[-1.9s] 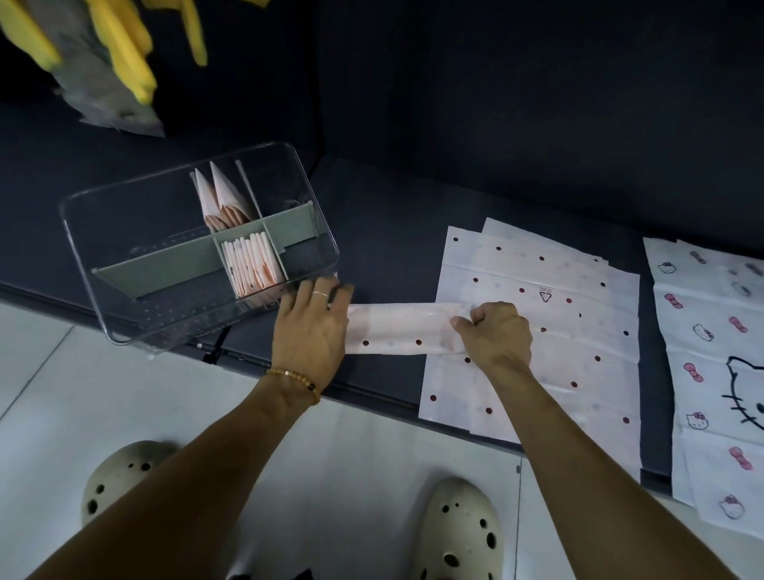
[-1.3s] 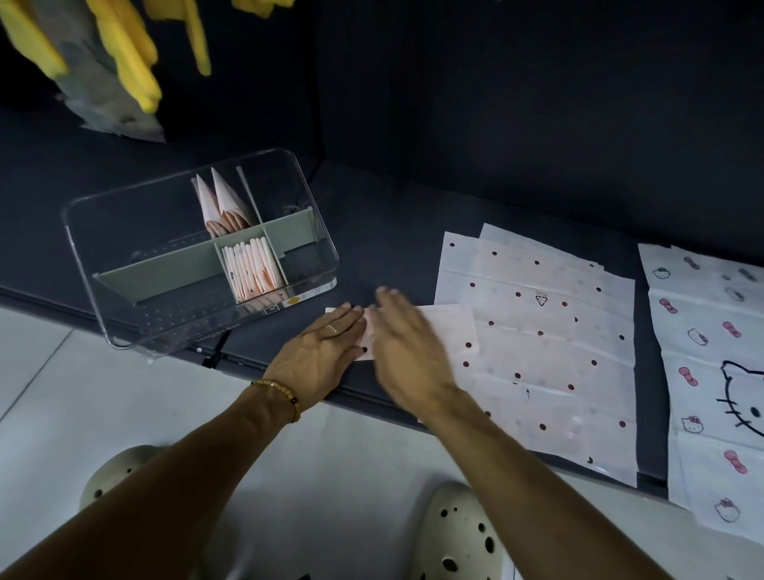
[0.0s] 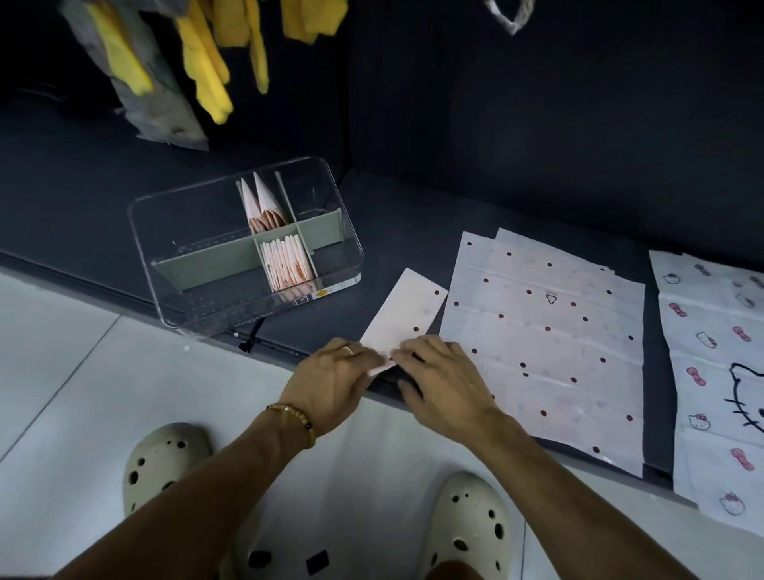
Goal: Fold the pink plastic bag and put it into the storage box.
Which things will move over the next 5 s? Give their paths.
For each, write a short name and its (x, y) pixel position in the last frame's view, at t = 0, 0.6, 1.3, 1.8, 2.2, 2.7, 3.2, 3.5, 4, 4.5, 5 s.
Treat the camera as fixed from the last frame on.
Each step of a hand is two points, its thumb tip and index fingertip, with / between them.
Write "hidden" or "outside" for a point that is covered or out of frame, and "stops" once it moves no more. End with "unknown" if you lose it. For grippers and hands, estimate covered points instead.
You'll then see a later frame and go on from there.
pink polka-dot plastic bag: (398, 323) (390, 320) (403, 340) (415, 347) (413, 348) (407, 344) (400, 315) (347, 242) (323, 175) (273, 193) (275, 199)
left hand: (372, 367)/(386, 352) (376, 316)/(365, 337) (390, 340)/(393, 320) (399, 348)/(402, 329) (406, 340)/(420, 309) (398, 315)/(402, 293) (383, 294)/(383, 295) (317, 232)/(310, 229) (255, 204)/(240, 192) (244, 210)/(236, 203) (274, 228)/(284, 223)
right hand: (405, 381)/(400, 363) (412, 317)/(412, 324) (413, 317)/(421, 313) (426, 359)/(434, 327) (429, 359)/(436, 330) (429, 360)/(436, 330) (414, 311)/(435, 279) (359, 232)/(359, 233) (329, 177)/(330, 175) (270, 193)/(270, 186) (388, 201)/(383, 201)

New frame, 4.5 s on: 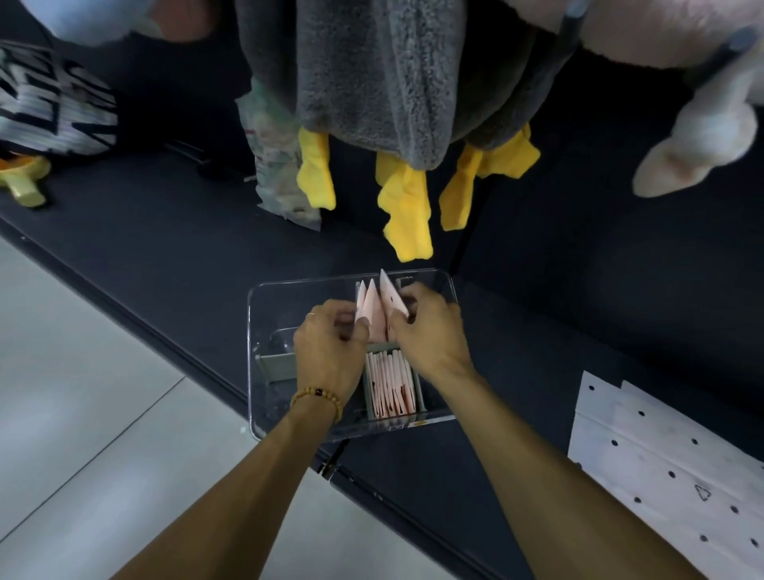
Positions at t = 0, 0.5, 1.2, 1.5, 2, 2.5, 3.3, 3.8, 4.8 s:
pink polka-dot plastic bag: (686, 496) (686, 496) (655, 536) (652, 539) (533, 487) (534, 474) (523, 483) stops
left hand: (362, 317)/(356, 308) (407, 360)/(418, 357) outside/(645, 573) (638, 578)/(634, 575) (539, 530)/(533, 534) (482, 481)/(471, 501) (480, 472)/(457, 465) (523, 545)/(526, 486) (530, 552)/(527, 484)
right hand: (393, 306)/(393, 296) (533, 349)/(523, 344) outside outside outside (640, 548)/outside (628, 547)/(629, 573) (626, 546)/(630, 567) outside

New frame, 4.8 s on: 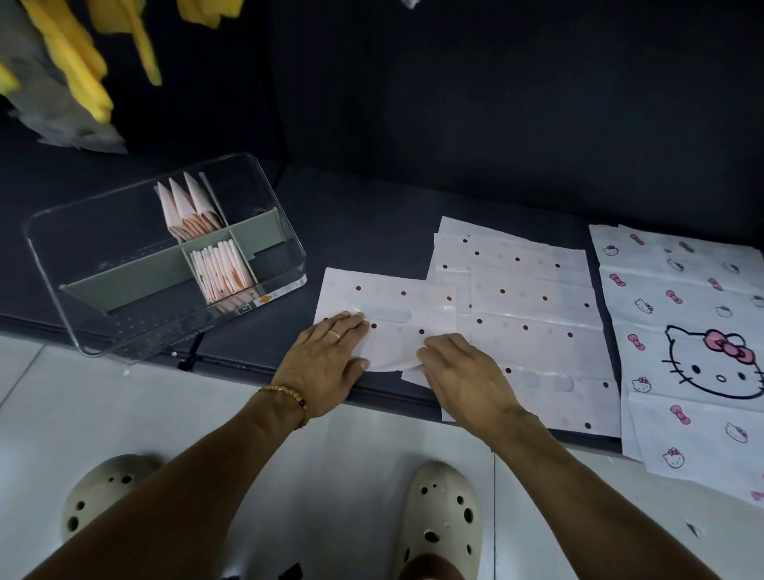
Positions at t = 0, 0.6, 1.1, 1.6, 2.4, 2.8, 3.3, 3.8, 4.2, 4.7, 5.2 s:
pink polka-dot plastic bag: (387, 323) (389, 334) (384, 333) (386, 332) (384, 334) (389, 333) (364, 337) (357, 338) (353, 342) (351, 338) (340, 335)
left hand: (371, 358)/(366, 314) (334, 335)/(329, 328) (327, 322)/(311, 333) (352, 335)/(357, 310) (353, 348)/(358, 308) (353, 348)/(356, 312) (331, 388)/(345, 361) (336, 341)/(331, 360) (341, 348)/(322, 347) (340, 351)/(333, 336) (372, 346)/(383, 307)
right hand: (437, 376)/(431, 366) (440, 334)/(448, 341) (441, 313)/(448, 324) (438, 310)/(449, 314) (387, 342)/(385, 307) (437, 336)/(441, 304) (387, 382)/(375, 362) (385, 337)/(385, 349) (378, 328)/(384, 340) (378, 335)/(390, 314) (373, 358)/(381, 328)

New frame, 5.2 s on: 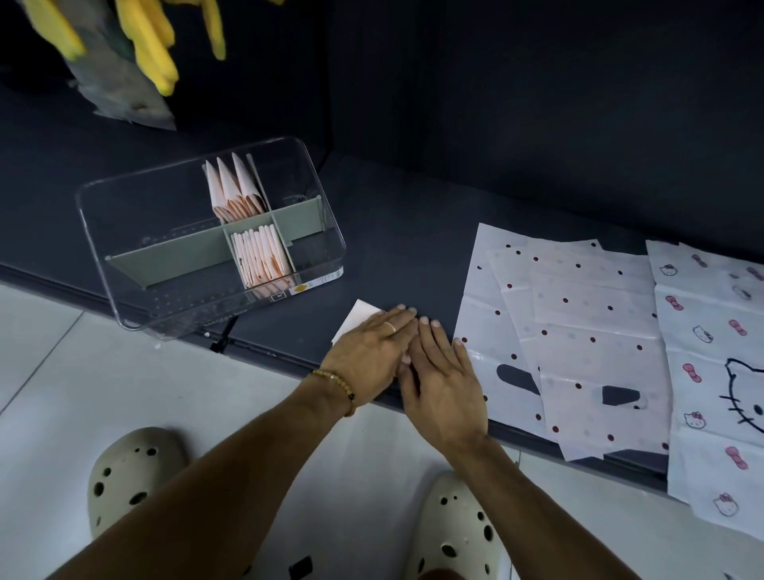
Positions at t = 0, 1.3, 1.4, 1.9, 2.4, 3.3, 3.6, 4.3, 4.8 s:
pink polka-dot plastic bag: (372, 332) (364, 306) (349, 278) (313, 165) (236, 172) (253, 184) stops
pink polka-dot plastic bag: (597, 343) (597, 343) (597, 343) (597, 343) (597, 343) (597, 343) (597, 343) (616, 345) (447, 319)
left hand: (405, 348)/(420, 308) (346, 283)/(345, 286) (325, 258)/(323, 260) (250, 179)/(209, 172) (211, 185)/(201, 176) (368, 267)/(375, 259) (532, 349)/(526, 325) (521, 356)/(520, 361) (362, 340)/(364, 350)
right hand: (405, 360)/(415, 330) (372, 311)/(381, 293) (358, 285)/(362, 280) (328, 171)/(323, 168) (239, 175)/(246, 170) (506, 265)/(497, 263) (624, 395)/(636, 384) (539, 404)/(575, 358) (470, 393)/(459, 357)

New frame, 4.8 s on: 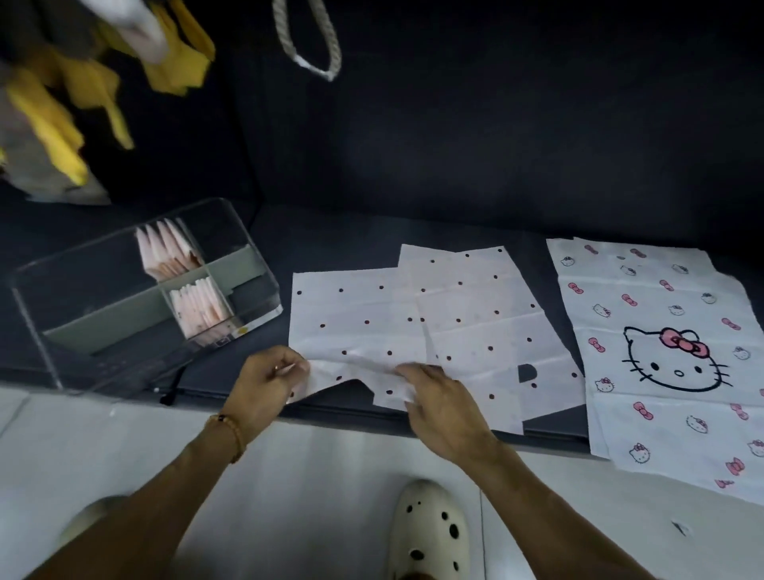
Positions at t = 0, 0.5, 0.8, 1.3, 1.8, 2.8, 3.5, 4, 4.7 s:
pink polka-dot plastic bag: (358, 332) (345, 344) (349, 352) (350, 352) (350, 358) stops
left hand: (303, 368)/(304, 375) (295, 358)/(294, 356) (292, 364)/(284, 370) (291, 361)/(285, 337) (316, 395)/(315, 359) (323, 391)/(316, 351) (282, 356)/(275, 366) (289, 344)/(271, 354) (309, 370)/(311, 334)
right hand: (406, 398)/(393, 367) (398, 346)/(417, 363) (406, 352)/(411, 373) (404, 353)/(410, 375) (404, 349)/(407, 360) (400, 403)/(393, 386) (399, 346)/(409, 352) (401, 326)/(407, 334) (355, 355)/(353, 327)

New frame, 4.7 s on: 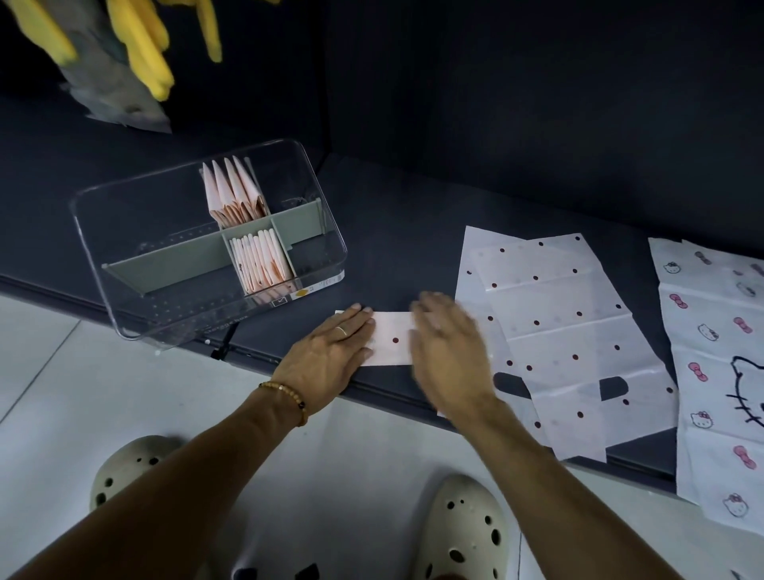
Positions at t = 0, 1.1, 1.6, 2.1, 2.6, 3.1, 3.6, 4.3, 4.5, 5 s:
pink polka-dot plastic bag: (403, 338) (394, 348) (390, 331) (388, 338) (403, 345) (405, 346) (406, 347) (380, 302) (353, 256) (319, 164)
left hand: (368, 347)/(374, 307) (360, 410)/(372, 353) (375, 357)/(373, 358) (369, 338)/(355, 332) (393, 353)/(395, 329) (420, 353)/(435, 318) (389, 324)/(396, 293) (368, 284)/(372, 284) (332, 235)/(334, 238) (254, 176)/(204, 167)
right hand: (420, 339)/(421, 307) (426, 365)/(417, 338) (411, 341)/(411, 359) (412, 338)/(415, 336) (431, 355)/(439, 335) (431, 367)/(441, 338) (426, 367)/(439, 331) (421, 290)/(441, 263) (383, 248)/(378, 250) (353, 168)/(346, 166)

